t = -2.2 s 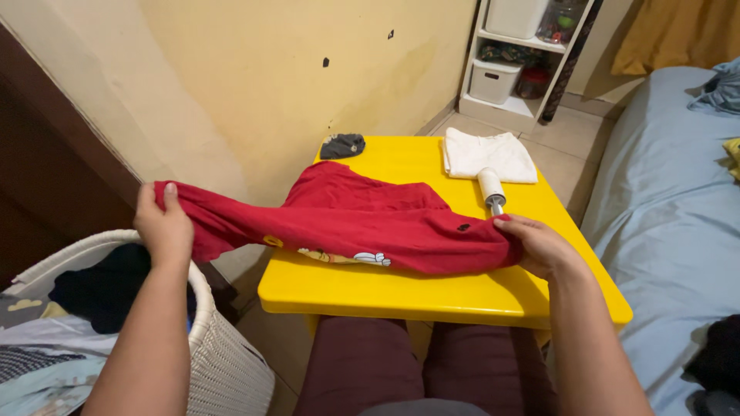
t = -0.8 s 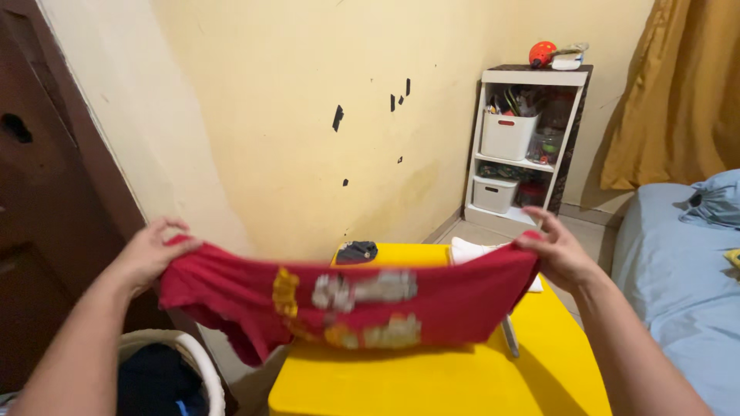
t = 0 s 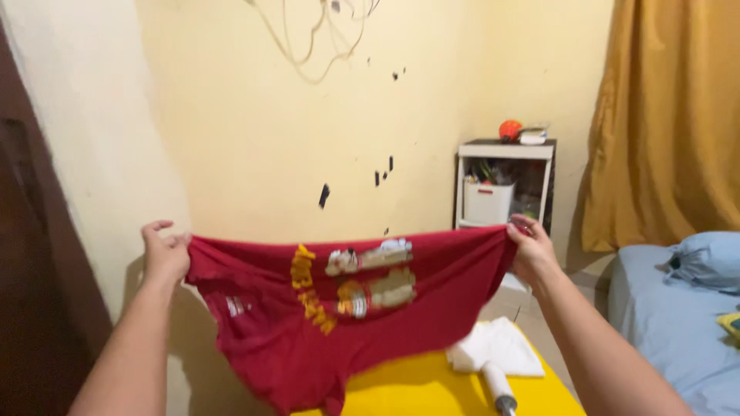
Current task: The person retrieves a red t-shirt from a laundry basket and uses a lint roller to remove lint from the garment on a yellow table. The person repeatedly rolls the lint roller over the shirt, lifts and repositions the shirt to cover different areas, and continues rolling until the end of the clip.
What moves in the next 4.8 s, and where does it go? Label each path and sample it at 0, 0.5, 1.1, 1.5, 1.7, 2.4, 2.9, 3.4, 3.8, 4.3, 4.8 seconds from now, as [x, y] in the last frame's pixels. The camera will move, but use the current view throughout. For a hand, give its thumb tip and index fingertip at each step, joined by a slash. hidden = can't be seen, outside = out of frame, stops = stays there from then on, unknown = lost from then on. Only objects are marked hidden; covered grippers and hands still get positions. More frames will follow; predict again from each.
red t-shirt: [341, 298] [394, 347] [398, 387] [387, 380] [381, 369] [393, 360] [385, 366] [381, 364] [385, 358] [418, 373] [403, 392]
white lint roller: [503, 399] [503, 399] [503, 399] [503, 399] [503, 399] [503, 399] [481, 358] [503, 328] [488, 327] [490, 335] [490, 335]
left hand: [189, 234]/[168, 223] [255, 354]/[253, 338] [284, 379]/[289, 375] [418, 411]/[410, 393] [425, 403]/[408, 386] [434, 395]/[423, 387] [434, 350]/[427, 347] [428, 339]/[426, 335] [438, 326]/[442, 319] [410, 371]/[411, 362] [319, 412]/[317, 401]
right hand: [511, 223]/[513, 213] [547, 323]/[539, 319] [512, 385]/[505, 374] outside [442, 399]/[447, 388] [510, 379]/[497, 374] [471, 404]/[493, 385] [504, 354]/[517, 352] [486, 339]/[491, 335] [542, 372]/[548, 346] [478, 412]/[473, 402]

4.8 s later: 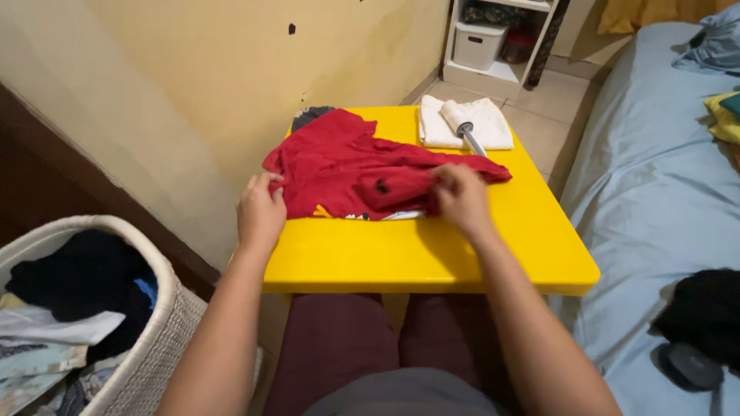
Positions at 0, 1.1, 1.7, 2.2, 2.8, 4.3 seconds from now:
red t-shirt: [364, 171] [380, 172] [375, 169] [381, 180] [377, 194] [379, 83]
left hand: [280, 190]/[278, 181] [366, 180]/[364, 157] [341, 179]/[336, 169] [325, 215]/[315, 202] [329, 243]/[322, 241] outside
right hand: [436, 187]/[433, 178] [489, 234]/[486, 229] [472, 180]/[474, 189] [519, 178]/[519, 175] [520, 256]/[520, 248] outside

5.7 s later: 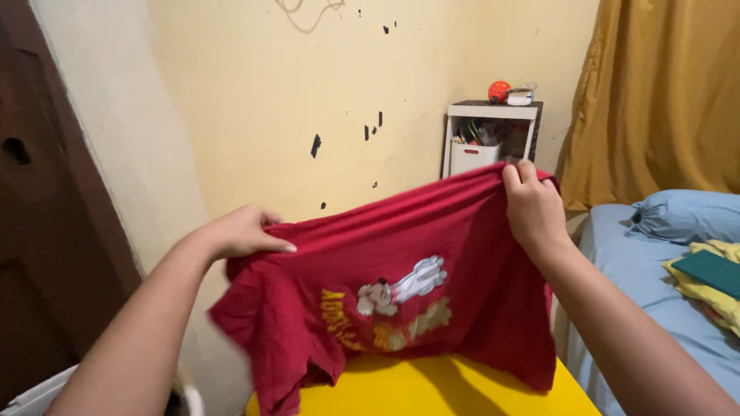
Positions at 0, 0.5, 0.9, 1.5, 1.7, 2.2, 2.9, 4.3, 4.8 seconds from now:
red t-shirt: [399, 283] [400, 241] [415, 276] [409, 334] [402, 332] [409, 321] [400, 333] [405, 258] [378, 260]
left hand: [288, 248]/[282, 241] [286, 186]/[282, 159] [292, 283]/[293, 278] [317, 296]/[324, 300] [304, 315]/[304, 338] [273, 305]/[269, 307] [274, 352]/[273, 348] [252, 225]/[259, 212] [212, 177]/[198, 166]
right hand: [518, 190]/[512, 176] [499, 168]/[499, 166] [555, 261]/[555, 260] [524, 303]/[516, 307] [514, 330]/[509, 341] [534, 304]/[524, 307] [525, 333]/[521, 341] [576, 162]/[584, 162] [525, 208]/[523, 207]

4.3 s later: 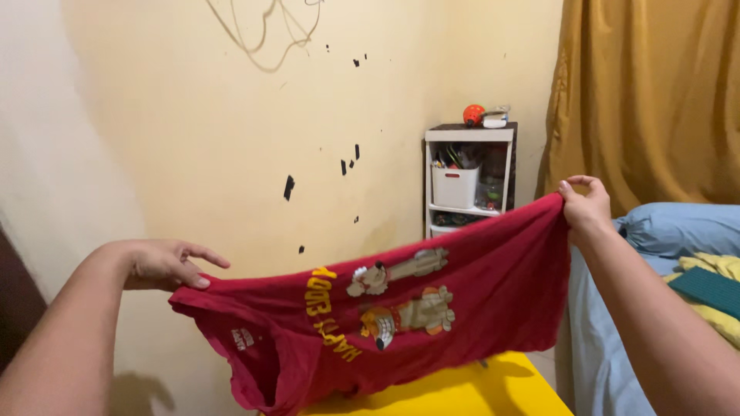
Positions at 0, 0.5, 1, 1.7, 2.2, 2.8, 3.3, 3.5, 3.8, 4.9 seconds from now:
red t-shirt: [387, 306] [360, 307] [375, 290] [412, 405] [416, 408] [412, 394] stops
white lint roller: [467, 346] [467, 346] [467, 346] [467, 346] [467, 346] [467, 346] [437, 288] [436, 278] [440, 287] outside
left hand: [215, 282]/[226, 263] [174, 229]/[160, 217] [214, 306]/[206, 293] outside outside [401, 355]/[393, 344] [381, 364]/[374, 351] [384, 367]/[374, 352] [396, 369]/[393, 354] outside/[444, 401]
right hand: [561, 184]/[569, 183] [515, 235]/[513, 233] [534, 252]/[535, 252] [560, 415]/[571, 403] outside/[526, 400] [457, 341]/[459, 340] [453, 329]/[457, 316] [445, 313]/[435, 299] [448, 334]/[441, 306] outside

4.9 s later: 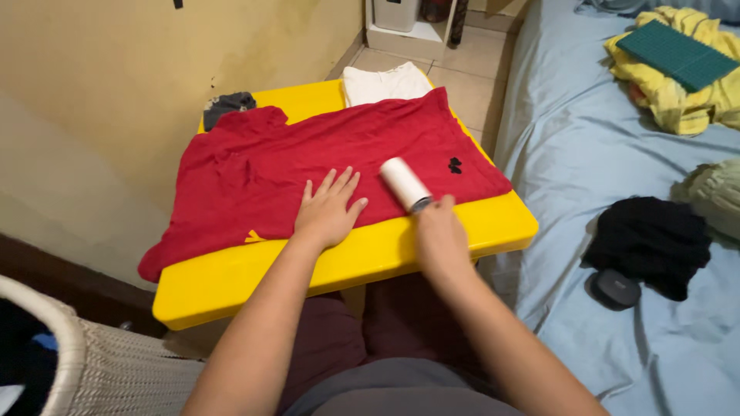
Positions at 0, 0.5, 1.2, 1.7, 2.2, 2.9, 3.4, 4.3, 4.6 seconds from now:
white lint roller: [416, 199] [360, 208] [358, 161] [377, 179] stops
left hand: [364, 202]/[356, 172] [318, 196]/[317, 178] [201, 206]/[199, 203] [198, 189]/[224, 190] [192, 200]/[182, 192] [208, 227]/[187, 216] [178, 251]/[182, 236] [184, 197]/[177, 202] [214, 205]/[207, 188]
right hand: [435, 210]/[445, 208] [385, 214]/[395, 212] [355, 173]/[365, 170] [235, 173]/[242, 170] [252, 197]/[246, 191] [241, 193]/[237, 187] [262, 226]/[256, 220] [271, 191]/[277, 202] [251, 202]/[251, 182]

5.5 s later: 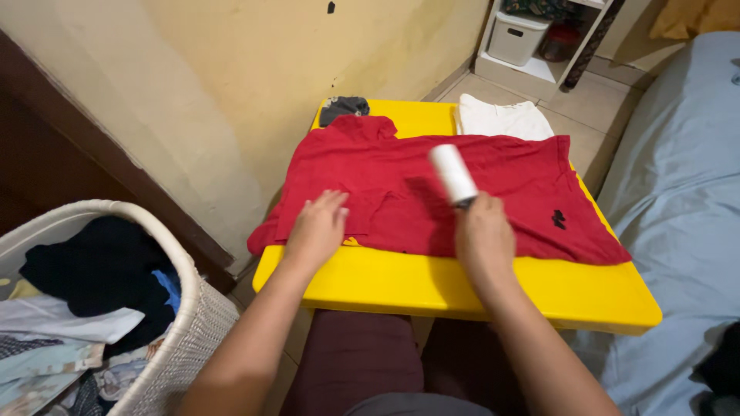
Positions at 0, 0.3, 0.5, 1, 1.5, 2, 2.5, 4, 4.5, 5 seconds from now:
red t-shirt: [422, 194] [422, 194] [422, 194] [422, 194] [422, 194] [422, 194] [422, 194] [422, 194] [422, 194] [442, 204]
white lint roller: [461, 194] [367, 215] [401, 190] [372, 192] [532, 197] [539, 189] [552, 179] [566, 210] [519, 140] [533, 139]
left hand: [347, 210]/[343, 194] [316, 227]/[293, 217] [305, 230]/[287, 220] [304, 237]/[308, 203] [386, 229]/[389, 213] [411, 215]/[412, 193] [447, 208]/[443, 193] [470, 217]/[473, 196] [394, 133]/[411, 121] [377, 130]/[373, 123]
right hand: [464, 212]/[478, 207] [381, 226]/[390, 226] [410, 206]/[414, 207] [375, 207]/[390, 210] [538, 216]/[547, 208] [545, 212]/[547, 192] [572, 204]/[572, 185] [567, 226]/[587, 221] [548, 144]/[538, 133] [562, 151]/[554, 145]

